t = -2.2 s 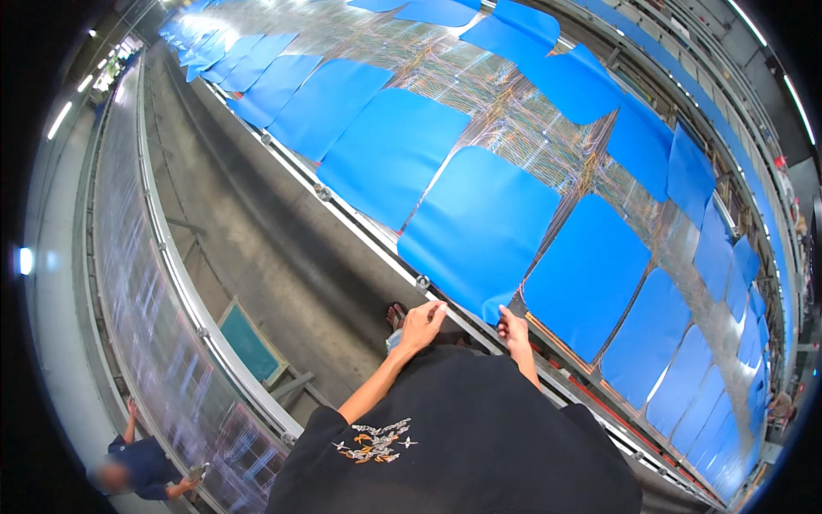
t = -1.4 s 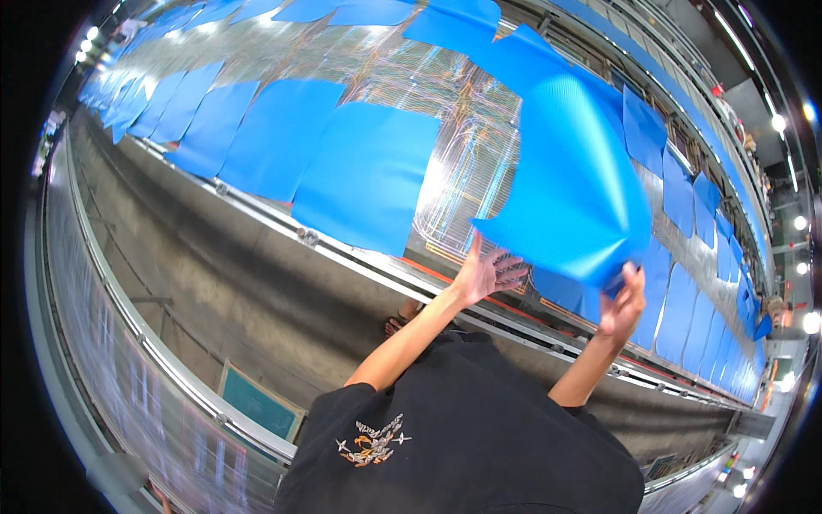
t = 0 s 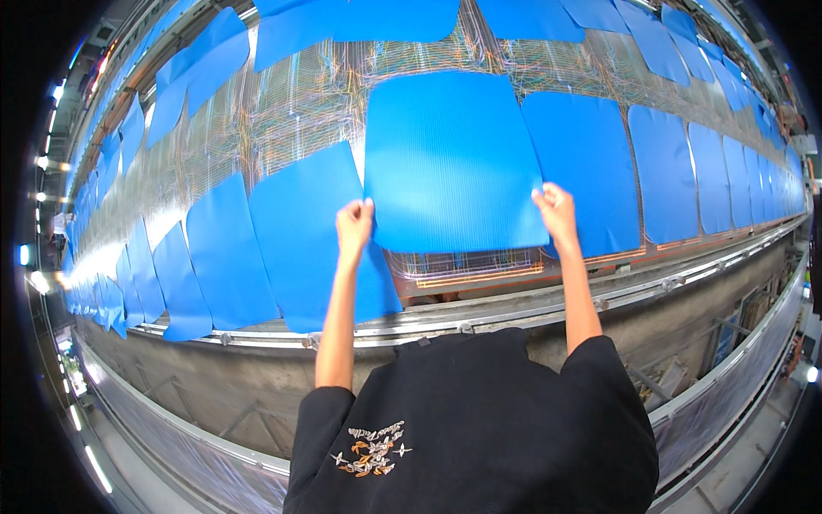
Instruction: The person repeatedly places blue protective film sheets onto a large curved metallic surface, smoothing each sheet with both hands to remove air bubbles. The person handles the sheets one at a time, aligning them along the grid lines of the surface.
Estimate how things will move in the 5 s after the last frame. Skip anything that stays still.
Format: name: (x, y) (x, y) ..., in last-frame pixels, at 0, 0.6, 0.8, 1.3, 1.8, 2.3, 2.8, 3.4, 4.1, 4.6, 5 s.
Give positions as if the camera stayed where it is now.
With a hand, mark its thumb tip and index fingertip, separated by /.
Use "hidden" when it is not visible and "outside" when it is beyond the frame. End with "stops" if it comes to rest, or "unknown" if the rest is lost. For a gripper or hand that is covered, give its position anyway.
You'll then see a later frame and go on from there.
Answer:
blue film sheet: (453, 163) (451, 187) stops
left hand: (369, 199)/(364, 219) (386, 240)/(383, 248) (385, 240)/(383, 248) (389, 240)/(385, 246) (391, 239)/(385, 246) (389, 238)/(386, 247) (387, 236)/(382, 241) (375, 160)/(370, 164) (374, 159)/(369, 167) (381, 167)/(371, 183) (392, 257)/(387, 268)
right hand: (533, 192)/(536, 189) (524, 225)/(529, 224) (521, 227)/(527, 225) (523, 224)/(530, 222) (525, 224)/(531, 226) (524, 224)/(531, 226) (521, 225)/(530, 227) (510, 141)/(518, 142) (511, 136)/(517, 141) (508, 139)/(518, 143) (519, 220)/(535, 229)

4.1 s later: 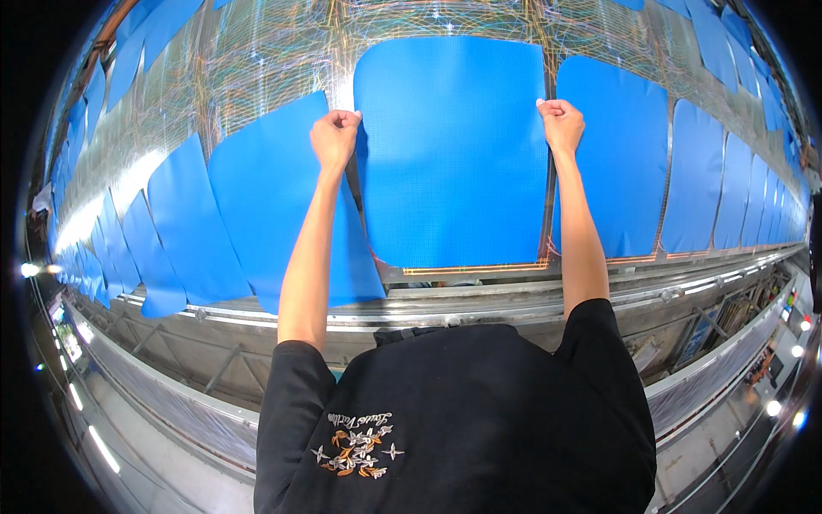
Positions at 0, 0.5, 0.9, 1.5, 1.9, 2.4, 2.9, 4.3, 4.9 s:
left hand: (358, 113)/(351, 121) (366, 124)/(353, 141) (376, 234)/(370, 244) (375, 237)/(371, 244) (376, 237)/(369, 249) (419, 253)/(406, 227) (446, 148)/(430, 114) (394, 248)/(391, 249) (376, 250)/(377, 248)
right hand: (539, 100)/(545, 107) (535, 103)/(545, 110) (532, 204)/(547, 217) (531, 231)/(539, 241) (530, 231)/(540, 241) (475, 255)/(484, 232) (450, 156)/(447, 121) (481, 138)/(506, 109) (479, 139)/(506, 111)

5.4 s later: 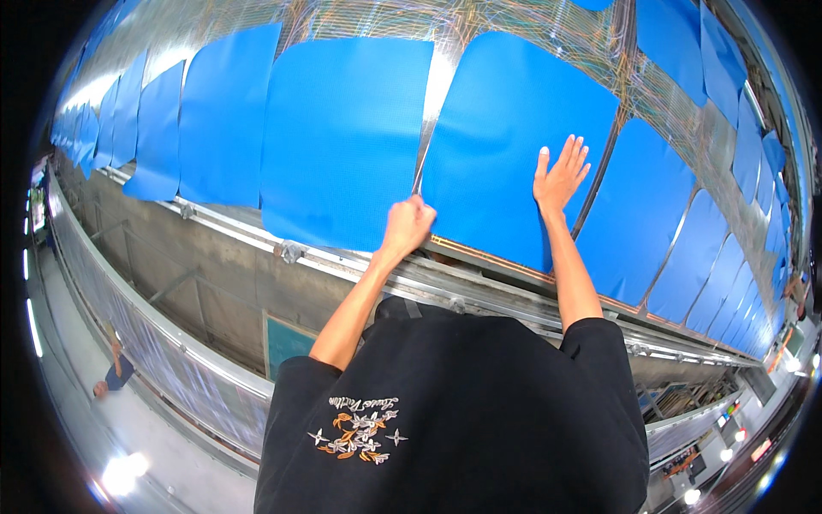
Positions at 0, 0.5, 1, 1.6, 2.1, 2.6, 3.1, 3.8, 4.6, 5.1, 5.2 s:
blue film sheet: (516, 149) (539, 150) (520, 143) stops
left hand: (428, 206)/(421, 213) (484, 234)/(475, 237) (492, 240)/(486, 249) (535, 186)/(545, 151) (512, 97)/(511, 64) (502, 89)/(500, 58) (497, 88)/(486, 55) (528, 103)/(547, 82) (526, 66)/(513, 34) (454, 208)/(439, 172) (456, 207)/(442, 171)
right hand: (545, 150)/(575, 137) (543, 153)/(574, 136) (373, 211)/(391, 171) (536, 202)/(562, 181) (537, 201)/(560, 180) (529, 203)/(554, 179) (517, 78)/(510, 48) (571, 148)/(594, 126) (566, 90)/(598, 86) (524, 242)/(558, 236) (525, 241)/(558, 234)

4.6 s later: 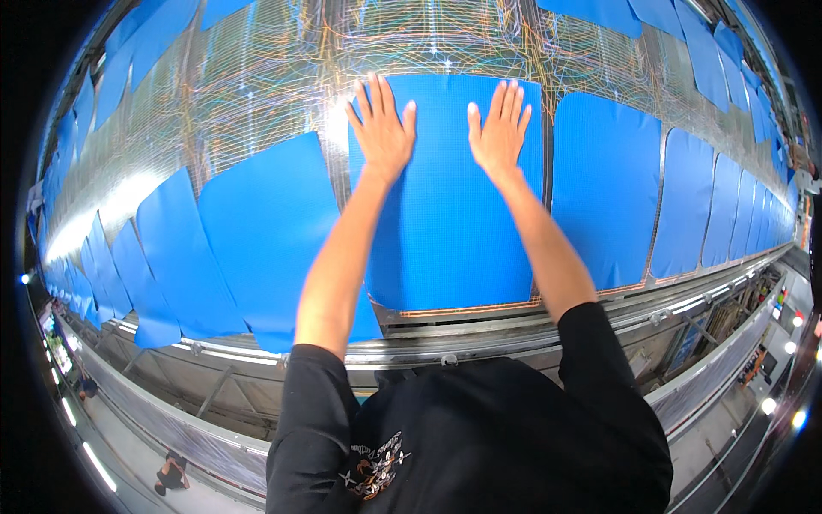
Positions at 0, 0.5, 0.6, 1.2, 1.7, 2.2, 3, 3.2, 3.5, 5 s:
blue film sheet: (270, 238) (270, 238) (270, 238) (270, 238) (289, 247) (70, 401) outside (258, 478) (238, 474) (316, 495)
blue film sheet: (184, 257) (184, 257) (184, 257) (184, 257) (184, 257) (184, 257) (184, 257) (184, 257) (184, 257) (166, 221)
left hand: (417, 106)/(387, 77) (410, 278)/(381, 253) (411, 276)/(383, 251) (376, 322)/(374, 303) (306, 386)/(304, 373) (269, 382)/(268, 367) (257, 305)/(277, 308) (250, 324)/(238, 320) (249, 311)/(238, 310) (158, 304)/(155, 304)
right hand: (471, 106)/(506, 83) (492, 280)/(523, 260) (492, 278)/(524, 259) (448, 278)/(454, 289) (374, 272)/(391, 281) unknown

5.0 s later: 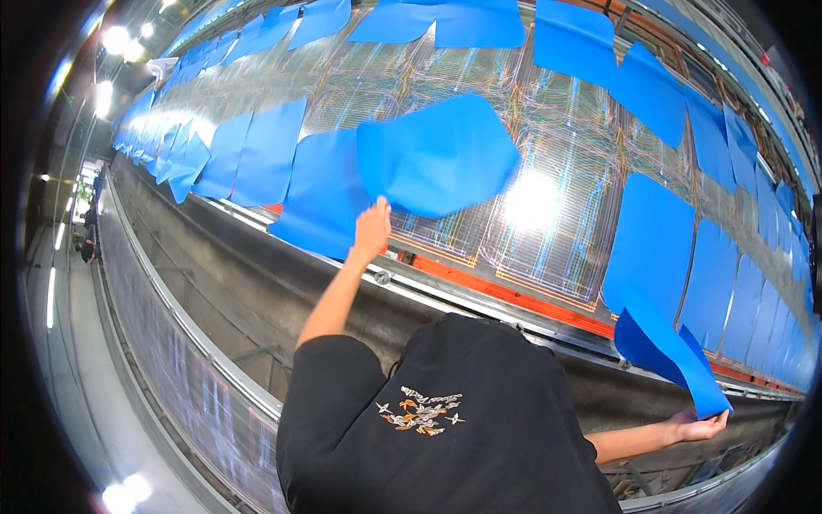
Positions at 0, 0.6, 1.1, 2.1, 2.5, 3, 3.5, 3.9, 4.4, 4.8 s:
blue film sheet: (668, 353) (658, 322) (665, 298) (635, 158) (568, 198) (560, 206) stops
blue film sheet: (437, 157) (337, 204) (357, 201) stops
left hand: (389, 207)/(384, 205) (315, 284)/(308, 279) (416, 272)/(385, 250) (557, 85)/(561, 106) (503, 210)/(499, 212) (491, 229)/(486, 230) stops
right hand: (727, 417)/(728, 399) (740, 379)/(740, 360) (731, 357)/(722, 353) (711, 192)/(705, 188) (611, 251)/(612, 252) (599, 266)/(601, 268) stops

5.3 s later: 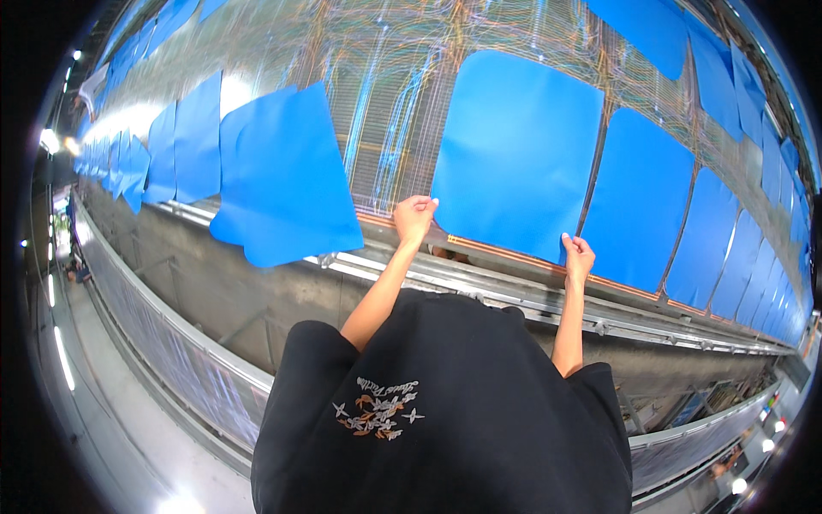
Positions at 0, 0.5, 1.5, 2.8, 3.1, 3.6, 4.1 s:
left hand: (435, 200)/(430, 202) (435, 202)/(431, 206) (434, 207)/(420, 203) (520, 141)/(538, 121) (533, 80)/(538, 57) (486, 204)/(477, 173) (457, 230)/(448, 209)
right hand: (564, 235)/(569, 238) (564, 237)/(568, 241) (569, 242)/(582, 250) (540, 134)/(546, 109) (567, 94)/(585, 80) (533, 223)/(564, 215) (544, 235)/(559, 228)

